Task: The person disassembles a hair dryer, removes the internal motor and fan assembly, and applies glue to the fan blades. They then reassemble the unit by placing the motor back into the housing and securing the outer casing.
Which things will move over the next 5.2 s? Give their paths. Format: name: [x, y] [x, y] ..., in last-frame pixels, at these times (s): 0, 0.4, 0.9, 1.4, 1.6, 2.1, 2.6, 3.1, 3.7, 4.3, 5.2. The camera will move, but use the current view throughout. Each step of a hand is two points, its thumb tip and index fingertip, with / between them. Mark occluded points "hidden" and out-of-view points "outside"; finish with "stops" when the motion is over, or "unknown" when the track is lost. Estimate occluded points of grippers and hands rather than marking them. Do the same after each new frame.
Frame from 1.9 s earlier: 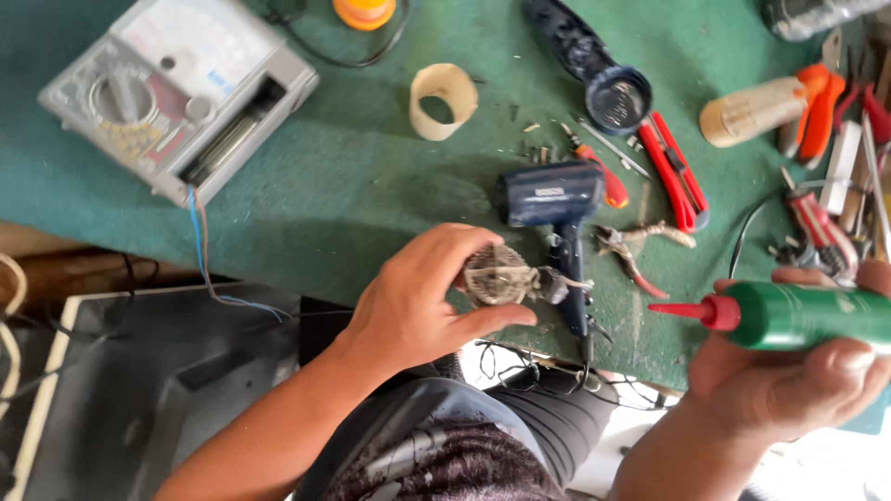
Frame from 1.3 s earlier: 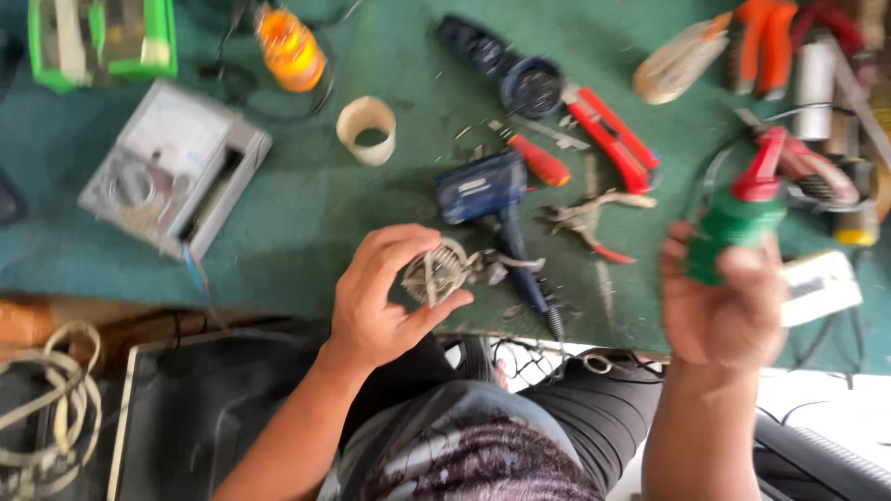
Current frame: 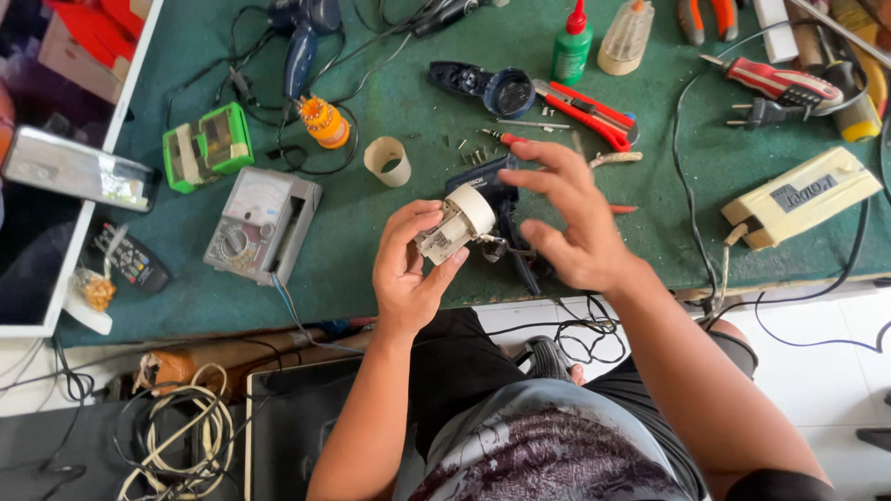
white motor, fan and heater assembly: [455, 225] [475, 217] [477, 220] [476, 219] [475, 218] [477, 216] [477, 220] [484, 222] [475, 225] [476, 226] [465, 229]
left hand: [466, 248]/[439, 215] [478, 242]/[452, 201] [482, 244]/[452, 202] [482, 243]/[453, 201] [481, 242]/[452, 201] [482, 240]/[456, 197] [479, 245]/[454, 200] [487, 249]/[463, 198] [480, 244]/[459, 203] [479, 247]/[453, 209] [486, 252]/[444, 213]
right hand: [522, 223]/[501, 172] [536, 232]/[512, 212] [530, 234]/[504, 203] [535, 234]/[509, 212] [540, 232]/[509, 198] [549, 228]/[515, 187] [541, 238]/[526, 208] [527, 234]/[528, 200] [532, 243]/[515, 228] [529, 241]/[509, 227] [522, 250]/[518, 233]

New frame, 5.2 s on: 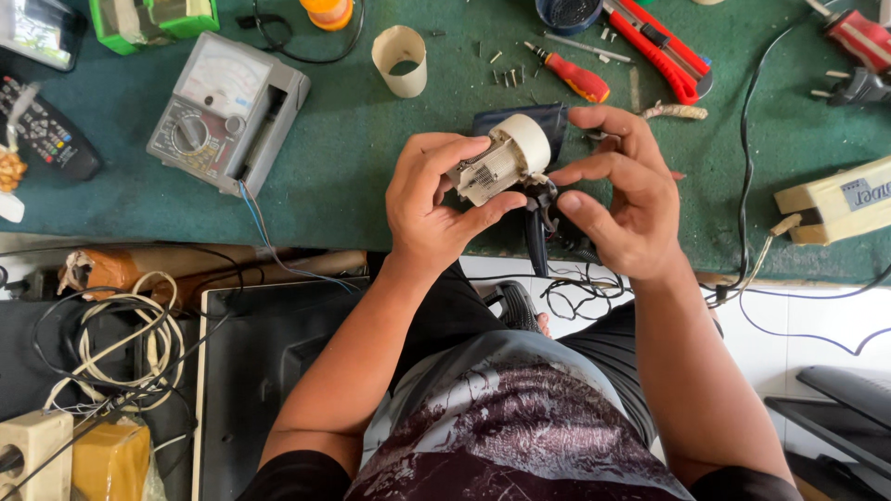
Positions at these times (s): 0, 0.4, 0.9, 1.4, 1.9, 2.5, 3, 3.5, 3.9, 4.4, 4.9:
left hand: [520, 194]/[479, 134] [523, 200]/[473, 147] [527, 209]/[482, 163] [529, 202]/[485, 165] [529, 208]/[482, 178] [531, 209]/[486, 183] [529, 205]/[491, 185] [527, 200]/[504, 188] [525, 195]/[515, 190] [526, 205]/[505, 193] [520, 209]/[499, 183]
right hand: [562, 199]/[559, 176] [526, 220]/[532, 197] [564, 188]/[554, 184] [542, 205]/[545, 191] [543, 206]/[543, 199] [544, 205]/[545, 196] [544, 204]/[547, 195] [542, 204]/[546, 192] [538, 197]/[542, 186] [533, 195]/[532, 184] [546, 190]/[548, 160]

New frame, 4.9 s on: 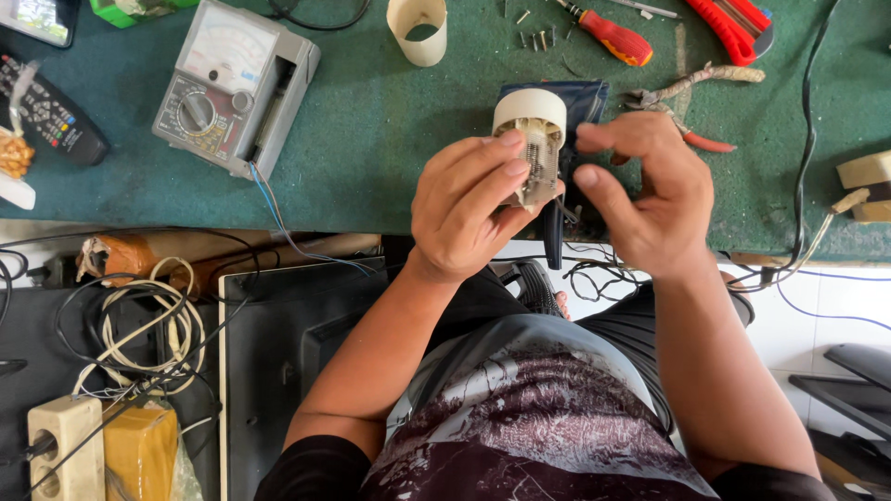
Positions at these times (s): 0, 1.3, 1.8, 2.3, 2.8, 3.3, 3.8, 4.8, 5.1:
white motor, fan and heater assembly: [530, 145] [559, 159] [553, 159] [554, 161] [553, 159] [542, 151] [530, 141] [521, 143] [472, 107]
left hand: [551, 191]/[530, 163] [556, 205]/[514, 170] [549, 203]/[507, 160] [555, 210]/[508, 160] [554, 208]/[507, 158] [538, 196]/[487, 134] [517, 169]/[486, 101] [525, 180]/[494, 115] [482, 141]/[437, 91]
right hand: [579, 168]/[581, 135] [600, 175]/[591, 114] [606, 167]/[605, 151] [612, 163]/[592, 126] [612, 164]/[601, 160] [604, 165]/[589, 164] [570, 191]/[583, 147] [595, 169]/[603, 156] [697, 163]/[696, 158]

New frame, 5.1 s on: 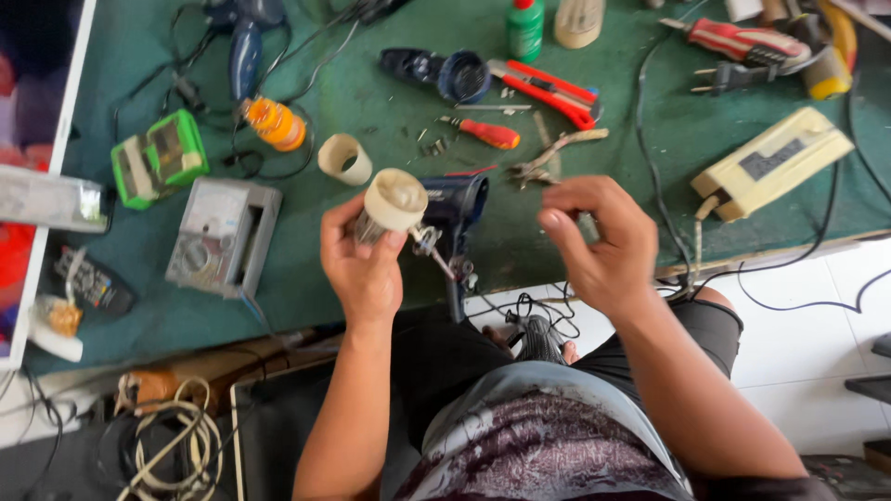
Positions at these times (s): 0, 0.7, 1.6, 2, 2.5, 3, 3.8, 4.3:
white motor, fan and heater assembly: [390, 206] [341, 152] [361, 64] [379, 92] [387, 95] [419, 105] [425, 112] [416, 111]
small red and yellow screwdriver: [486, 132] [486, 132] [477, 130] [498, 124] [603, 9] [457, 59] [493, 53] [468, 71]
black hair dryer power cord: [529, 309] [531, 283] [533, 261] stops
left hand: [402, 228]/[363, 201] [347, 169]/[321, 154] [405, 64]/[341, 31] [417, 94]/[365, 54] [419, 94]/[372, 61] [441, 120]/[401, 72] [450, 124]/[413, 78] [434, 114]/[403, 76]
right hand: [543, 209]/[545, 205] [525, 286]/[548, 308] [500, 113]/[483, 117] [501, 134]/[497, 110] [601, 34]/[610, 14] [441, 80]/[469, 44] [478, 55]/[499, 30] [445, 89]/[471, 55]

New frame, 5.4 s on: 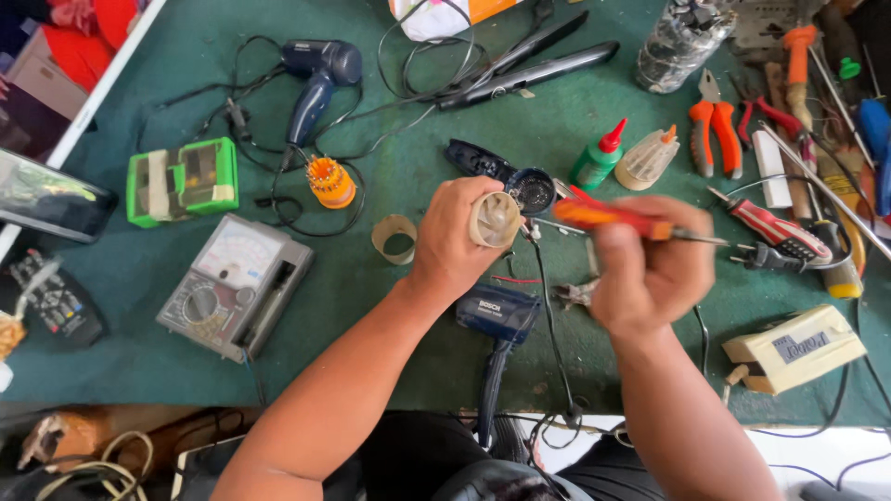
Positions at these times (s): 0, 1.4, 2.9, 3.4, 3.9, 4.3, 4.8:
white motor, fan and heater assembly: [494, 220] [492, 225] [500, 203] [494, 200] [487, 194] [489, 200] [477, 201]
small red and yellow screwdriver: [626, 223] [570, 257] stops
left hand: [510, 218]/[497, 189] [508, 217]/[477, 174] [519, 231]/[492, 180] [501, 219]/[489, 186] [485, 202]/[481, 183] [485, 204]/[484, 184] [468, 204]/[469, 183]
right hand: [609, 226]/[626, 205] [531, 291]/[522, 215] [546, 215]/[552, 220] [572, 223]/[537, 186] [603, 218]/[554, 219] [573, 232]/[546, 195] [580, 234]/[561, 206]

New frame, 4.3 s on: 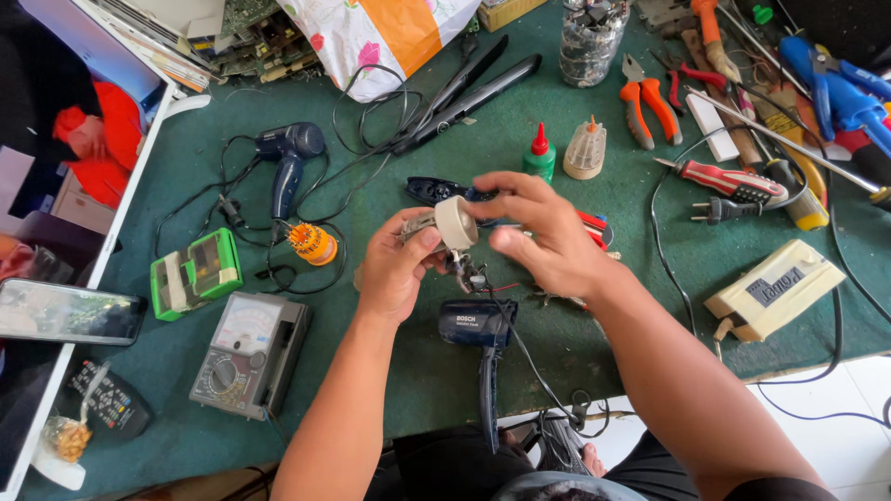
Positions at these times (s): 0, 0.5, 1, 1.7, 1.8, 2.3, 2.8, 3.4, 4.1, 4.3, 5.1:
white motor, fan and heater assembly: [441, 227] [435, 230] [431, 221] [456, 244] [454, 243] [443, 226] [441, 227] [427, 235] [438, 231] [444, 231] [451, 237]
yellow-handled paintbrush: [791, 150] [791, 150] [791, 150] [791, 150] [794, 146] outside [712, 230] [651, 151] [578, 167] [556, 195] [542, 199]
long screwdriver with black and yellow handle: [835, 170] [835, 170] [835, 170] [801, 159] [801, 152] [834, 215] stops
left hand: [436, 232]/[436, 214] [425, 235]/[425, 216] [442, 238]/[416, 207] [471, 262]/[444, 230] [471, 265]/[442, 227] [452, 242]/[414, 214] [442, 234]/[413, 216] [463, 252]/[416, 228] [474, 241]/[424, 227] [478, 243]/[429, 226] [482, 249]/[436, 229]
right hand: [492, 239]/[471, 213] [496, 239]/[483, 219] [638, 120]/[637, 137] [803, 181]/[871, 196] [822, 167]/[864, 209] outside [694, 217]/[728, 184] [616, 178]/[572, 191] [527, 185]/[528, 162] [501, 208]/[504, 178] [496, 218]/[492, 201]

